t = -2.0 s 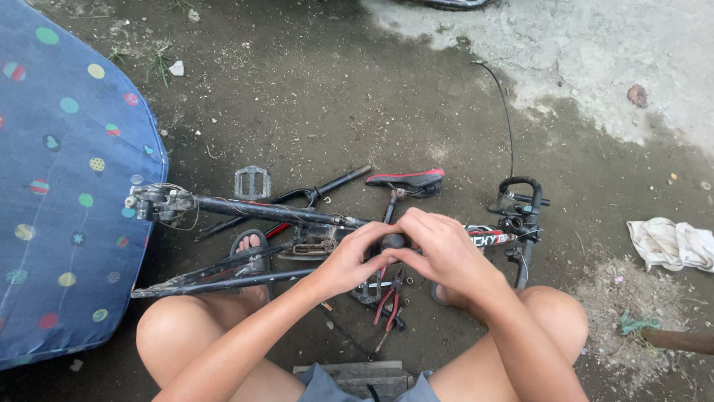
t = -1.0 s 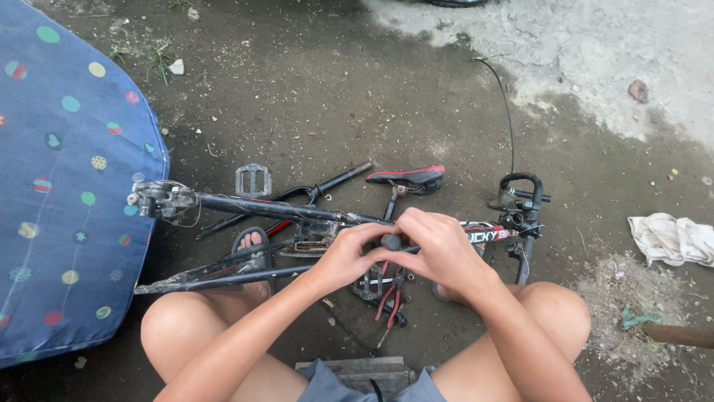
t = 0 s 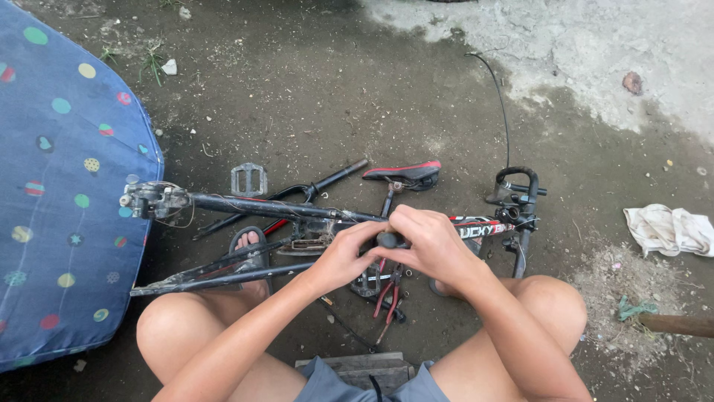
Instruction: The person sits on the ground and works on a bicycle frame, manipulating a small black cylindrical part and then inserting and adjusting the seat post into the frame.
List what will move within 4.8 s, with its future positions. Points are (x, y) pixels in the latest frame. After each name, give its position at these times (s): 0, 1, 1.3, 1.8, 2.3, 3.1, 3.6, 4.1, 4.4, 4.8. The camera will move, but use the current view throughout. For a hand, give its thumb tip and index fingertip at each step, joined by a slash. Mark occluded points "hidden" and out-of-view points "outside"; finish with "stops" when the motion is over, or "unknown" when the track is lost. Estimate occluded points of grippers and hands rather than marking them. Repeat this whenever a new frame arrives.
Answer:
black and red bicycle frame: (327, 228) (326, 226) (325, 227) (322, 225) (322, 222) (348, 225) (363, 218) (371, 237) (345, 268) (335, 275)
black folding hex key tool: (387, 239) (386, 245) (387, 241) (385, 229) (383, 227) (430, 262) (415, 250) (415, 239) (410, 233) (410, 232)
left hand: (380, 252)/(388, 227) (383, 254)/(389, 229) (383, 253)/(390, 224) (376, 242)/(384, 224) (379, 238)/(385, 216) (350, 260)/(341, 251) (343, 273)/(342, 258) (378, 191)/(374, 190) (365, 232)/(367, 230) (381, 230)/(376, 232)
right hand: (377, 253)/(389, 229) (380, 263)/(378, 231) (386, 252)/(385, 227) (384, 240)/(377, 216) (383, 238)/(381, 214) (430, 265)/(437, 257) (409, 246)/(409, 241) (416, 240)/(422, 237) (408, 233)/(416, 231) (406, 231)/(414, 232)

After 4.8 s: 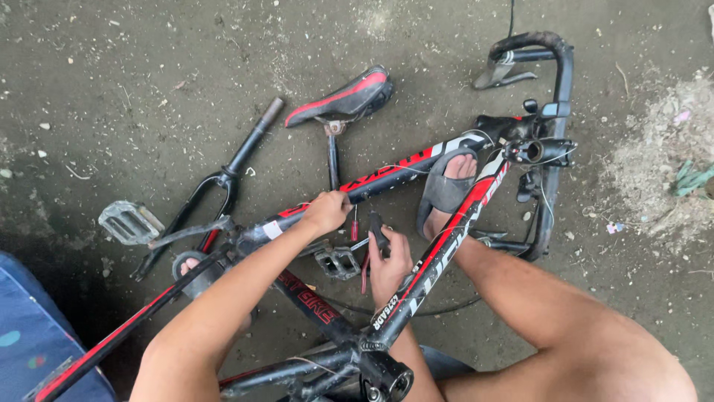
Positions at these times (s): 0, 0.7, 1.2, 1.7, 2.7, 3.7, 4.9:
black and red bicycle frame: (307, 299) (317, 304) (317, 303) (317, 305) (315, 303) (321, 287) (323, 277)
left hand: (350, 207)/(345, 208) (368, 206)/(372, 218) (373, 207)/(373, 221) (371, 205)/(370, 222) (371, 208)/(374, 219) (376, 208)/(379, 216) (380, 205)/(383, 214)
right hand: (371, 234)/(383, 230) (367, 234)/(383, 227) (368, 228)/(380, 228) (370, 233)/(382, 237) (374, 229)/(385, 234) (385, 222)/(389, 233) (383, 219)/(391, 226)

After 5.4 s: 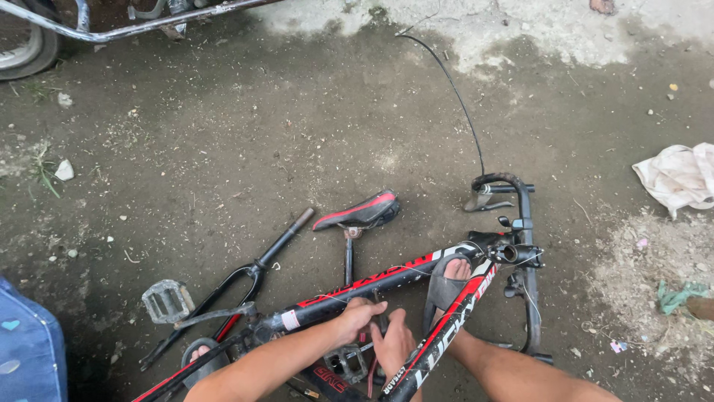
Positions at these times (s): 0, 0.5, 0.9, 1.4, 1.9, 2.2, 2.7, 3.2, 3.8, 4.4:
right hand: (375, 325)/(393, 317) (383, 317)/(394, 317) (377, 320)/(390, 318) (384, 313)/(391, 308) (380, 314)/(392, 312) (386, 318)/(394, 311) (381, 312)/(386, 326) (379, 312)/(384, 334) (372, 322)/(389, 329) (378, 313)/(385, 335)

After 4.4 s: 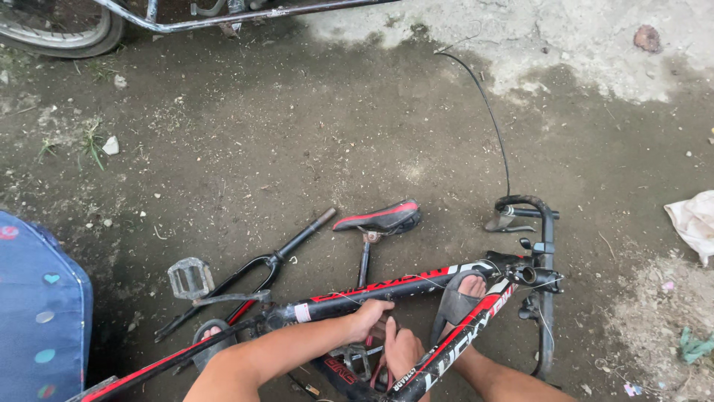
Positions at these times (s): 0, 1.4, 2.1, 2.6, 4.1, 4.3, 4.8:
black and red bicycle frame: (337, 370) (327, 397) (315, 386) (315, 385) (333, 347) (333, 349) (331, 353)
black folding hex key tool: (388, 323) (387, 334) (363, 346) (361, 350) (370, 326) (375, 326) (369, 331)
left hand: (392, 304)/(392, 316) (381, 318)/(387, 329) (359, 329)/(363, 337) (360, 334)/(365, 340) (378, 316)/(375, 321) stops
right hand: (389, 321)/(394, 344) (385, 334)/(386, 356) (362, 356)/(366, 378) (359, 357)/(363, 378) (361, 327)/(376, 325) (381, 319)/(369, 331) (361, 316)/(370, 322)

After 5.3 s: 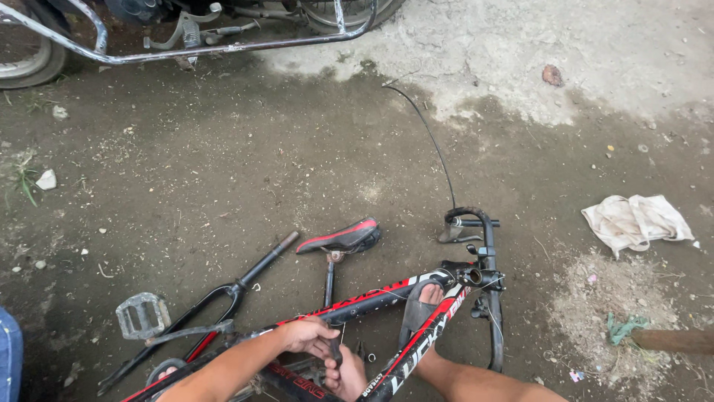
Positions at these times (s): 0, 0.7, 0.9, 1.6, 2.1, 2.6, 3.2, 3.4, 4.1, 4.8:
left hand: (340, 333)/(340, 343) (342, 330)/(341, 340) (338, 332)/(338, 342) (340, 336)/(337, 347) (341, 331)/(338, 350) (343, 332)/(339, 359) (342, 340)/(339, 373) (340, 339)/(314, 360) (321, 384)/(317, 387) (313, 385)/(312, 384)
right hand: (326, 333)/(331, 347) (329, 335)/(336, 347) (333, 333)/(333, 351) (332, 340)/(339, 348) (331, 331)/(339, 341) (342, 333)/(332, 357) (326, 353)/(340, 353) (333, 346)/(334, 356) (340, 343)/(347, 352) (339, 340)/(325, 353)

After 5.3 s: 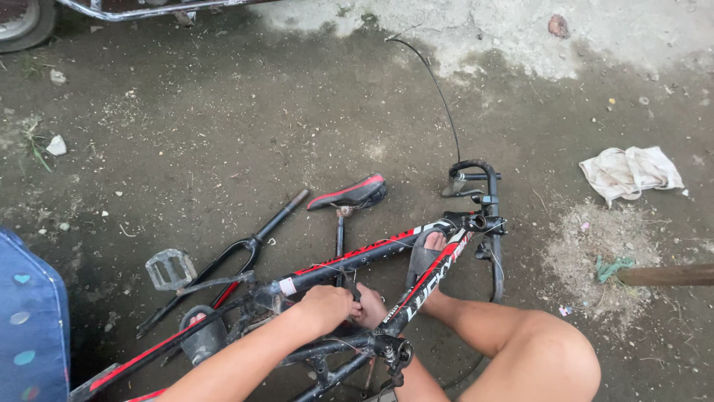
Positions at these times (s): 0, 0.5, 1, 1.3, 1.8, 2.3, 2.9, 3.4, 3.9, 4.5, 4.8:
black folding hex key tool: (353, 291) (352, 296) (347, 296) (350, 295) (349, 289) (351, 289) (347, 289) (348, 291) (375, 285) (375, 280) (376, 279)
left hand: (342, 309)/(341, 308) (318, 247)/(320, 238) (314, 248)/(316, 238) stops
right hand: (347, 293)/(358, 292) (349, 296)/(349, 301) (349, 290)/(344, 306) (347, 301)/(359, 296) (349, 299)/(358, 294) (349, 295)/(359, 292) (346, 292)/(346, 302) (345, 294)/(350, 298) (372, 285)/(382, 285) stops

